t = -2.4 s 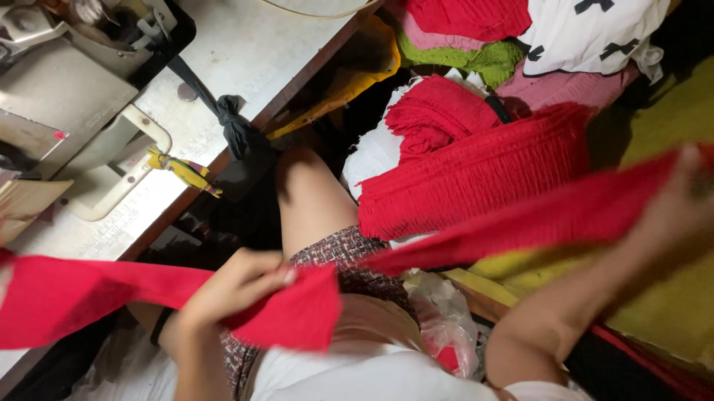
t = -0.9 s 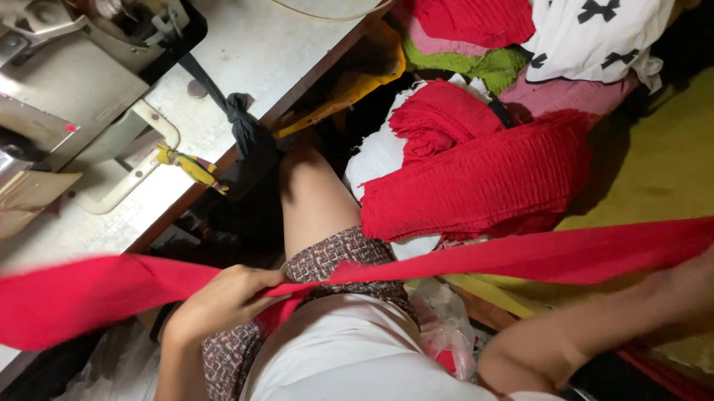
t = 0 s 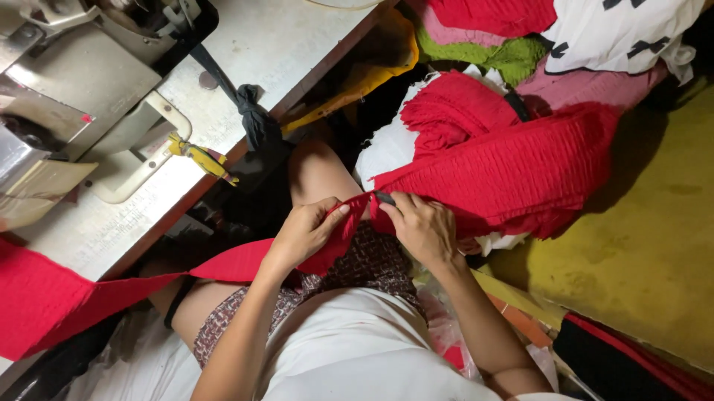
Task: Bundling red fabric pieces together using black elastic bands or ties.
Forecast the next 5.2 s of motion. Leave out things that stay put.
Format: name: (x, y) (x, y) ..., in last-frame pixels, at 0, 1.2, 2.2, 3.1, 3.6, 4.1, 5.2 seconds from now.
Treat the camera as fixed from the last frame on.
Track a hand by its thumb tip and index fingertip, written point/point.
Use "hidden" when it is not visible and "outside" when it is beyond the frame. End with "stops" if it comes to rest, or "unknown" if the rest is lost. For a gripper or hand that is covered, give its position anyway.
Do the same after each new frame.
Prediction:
chain of red fabric strips: (329, 239) (338, 240) (333, 256) (341, 229) (352, 262) (341, 243) (221, 264)
green thread snips: (385, 198) (397, 217) hidden (395, 200) (508, 224) hidden (396, 224)
left hand: (345, 208)/(339, 226) (348, 214)/(354, 218) (308, 260)/(295, 281) (342, 208)/(343, 226) (338, 264)/(340, 267) (312, 241)/(290, 258) (321, 217)/(320, 234)
right hand: (385, 211)/(395, 200) (387, 228)/(403, 216) (712, 218)/outside (392, 212)/(402, 200) (464, 226)/(479, 225) outside (378, 230)/(385, 209)

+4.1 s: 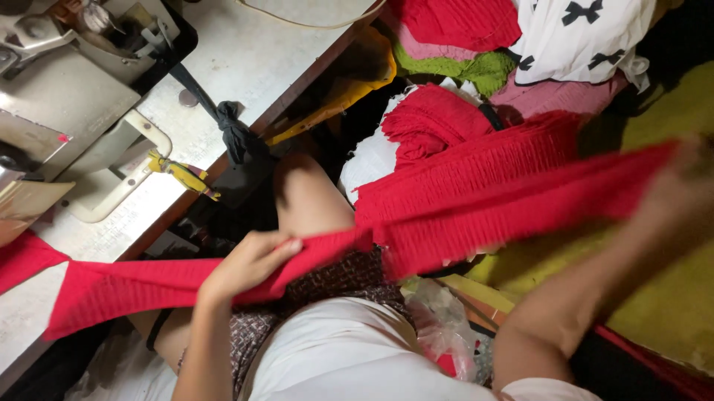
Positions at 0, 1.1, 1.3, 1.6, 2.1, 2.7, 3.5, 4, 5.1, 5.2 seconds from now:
chain of red fabric strips: (329, 247) (208, 272) (239, 273) (316, 294) (330, 216) (330, 230) (252, 269) (306, 295) (338, 235) (338, 236)
green thread snips: hidden (383, 227) (395, 252) (631, 235) (597, 125) (375, 205) (403, 233) hidden (370, 209) (372, 209)
left hand: (300, 247)/(279, 265) (308, 222)/(308, 239) (359, 267)/(357, 274) (297, 291)/(297, 294) (328, 208)/(314, 224) (334, 207)/(328, 226) (374, 249)/(372, 254) (287, 301)/(261, 310) (343, 216)/(342, 217) (343, 216)/(342, 218)
right hand: (694, 139)/outside (366, 233)/(372, 213) (369, 268)/(381, 218) (594, 222)/(622, 223) (576, 122)/(614, 107) (372, 215)/(381, 206) (363, 254)/(363, 212) (706, 195)/outside (365, 221)/(380, 212) (366, 219)/(381, 213)

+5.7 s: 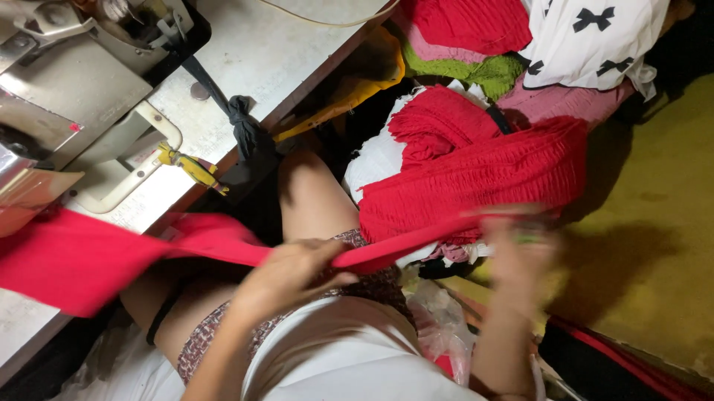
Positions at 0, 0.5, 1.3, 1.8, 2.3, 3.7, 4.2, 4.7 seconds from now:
chain of red fabric strips: (351, 260) (327, 264) (339, 230) (262, 265) (319, 265) (343, 239) (257, 259) (334, 277)
green thread snips: (530, 229) (464, 224) (376, 217) (452, 236) hidden (381, 218) (469, 233) hidden
left hand: (353, 277)/(337, 266) (313, 256)/(286, 272) (341, 221)/(335, 232) (372, 264)/(366, 261) (308, 263)/(285, 280) (344, 220)/(345, 223) (358, 259)/(357, 262) (308, 286)/(284, 296)
right hand: (493, 233)/(519, 226) (666, 134)/(686, 159) (368, 222)/(380, 209) (424, 222)/(429, 206) (680, 150)/(704, 174) (373, 226)/(387, 219) (439, 228)/(438, 228) (698, 165)/(709, 196)

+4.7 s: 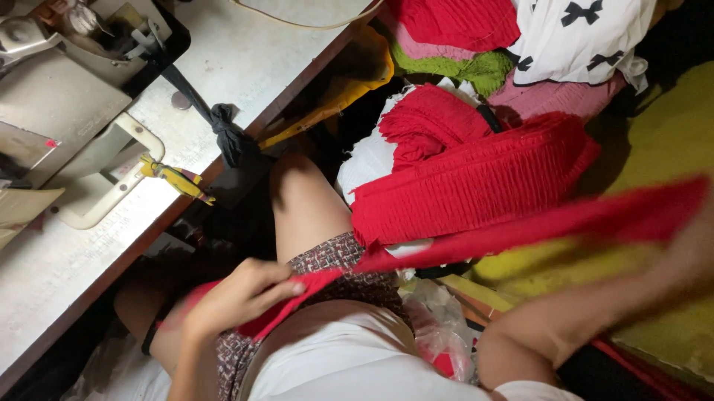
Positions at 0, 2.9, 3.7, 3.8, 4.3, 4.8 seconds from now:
chain of red fabric strips: (329, 276) (488, 197) hidden hidden hidden hidden
black fabric tie: (156, 323) (156, 323) (156, 323) (156, 323) (225, 313) (308, 300)
left hand: (302, 286)/(278, 298) (367, 222)/(354, 235) (299, 226)/(293, 229) (242, 255)/(241, 254) (191, 300)/(166, 311) (300, 309)/(290, 320)
right hand: (695, 151)/(706, 182) (630, 123)/(640, 144) (629, 63)/(608, 68) (432, 67)/(407, 69) (273, 96)/(284, 55) (290, 323)/(267, 285)

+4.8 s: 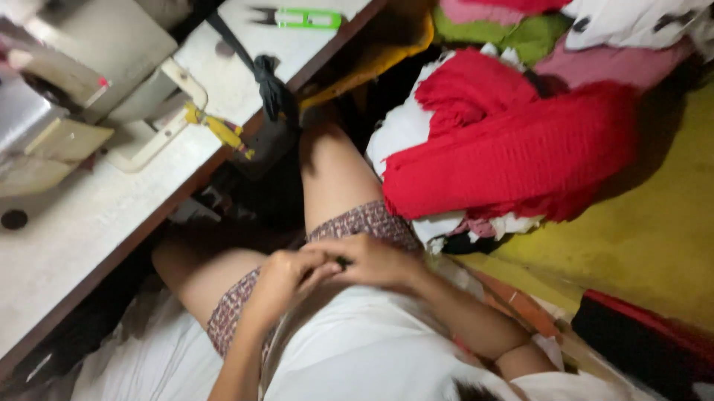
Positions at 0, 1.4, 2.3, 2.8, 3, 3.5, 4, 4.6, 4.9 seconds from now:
stack of red fabric strips: (508, 162) (521, 154) (552, 134) (486, 181) (444, 197) (358, 256) (369, 242) stops
black fabric tie: (340, 263) (308, 225) (308, 225) (308, 225) (308, 225) (308, 225) (308, 225) (308, 225) (313, 222)
left hand: (332, 271)/(322, 281) (457, 169)/(439, 171) (548, 118)/(520, 124) (448, 200)/(423, 195) (354, 216)/(342, 202) (312, 294)/(311, 273) (358, 319)/(356, 279) (359, 307)/(351, 269) (369, 304)/(374, 269)
right hand: (323, 282)/(302, 244) (471, 177)/(474, 179) (501, 213)/(447, 212) (643, 177)/(615, 145) (594, 204)/(584, 167) (424, 166)/(423, 168) (373, 148)/(382, 140) (409, 211)/(408, 198) (431, 218)/(438, 220)

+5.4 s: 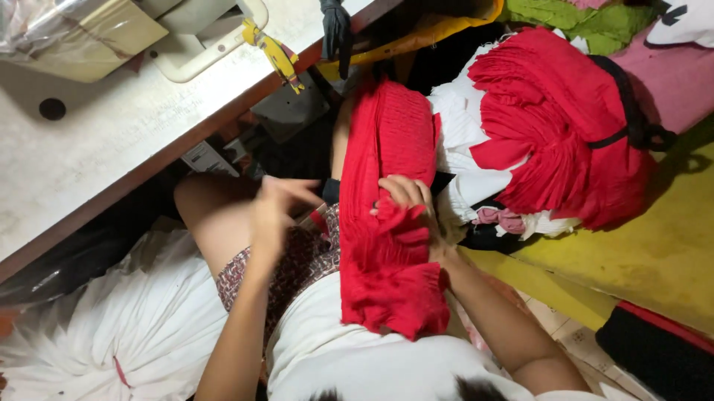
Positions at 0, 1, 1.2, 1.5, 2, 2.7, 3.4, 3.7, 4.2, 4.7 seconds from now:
stack of red fabric strips: (387, 212) (388, 212) (391, 209) (389, 210) (391, 206) (381, 200) (386, 197) (380, 189) (380, 185) (380, 180)
black fabric tie: (331, 190) (404, 195) (406, 188) (386, 186) (391, 176) (388, 152) (386, 179) (382, 158) stops
left hand: (326, 202)/(327, 206) (402, 186)/(394, 183) (400, 172)/(394, 173) (393, 176)/(400, 176) (384, 170)/(391, 166) (397, 153)/(380, 160) (386, 172)/(386, 177) (324, 144)/(332, 150) (353, 111)/(362, 126) (348, 118)/(350, 123)
right hand: (370, 213)/(382, 204) (380, 233)/(381, 217) (395, 219)/(395, 197) (386, 183)/(385, 180) (391, 178)/(394, 160) (396, 176)/(399, 180) (394, 177)/(393, 167) (428, 169)/(433, 168) (434, 136)/(419, 158) (429, 138)/(422, 155)

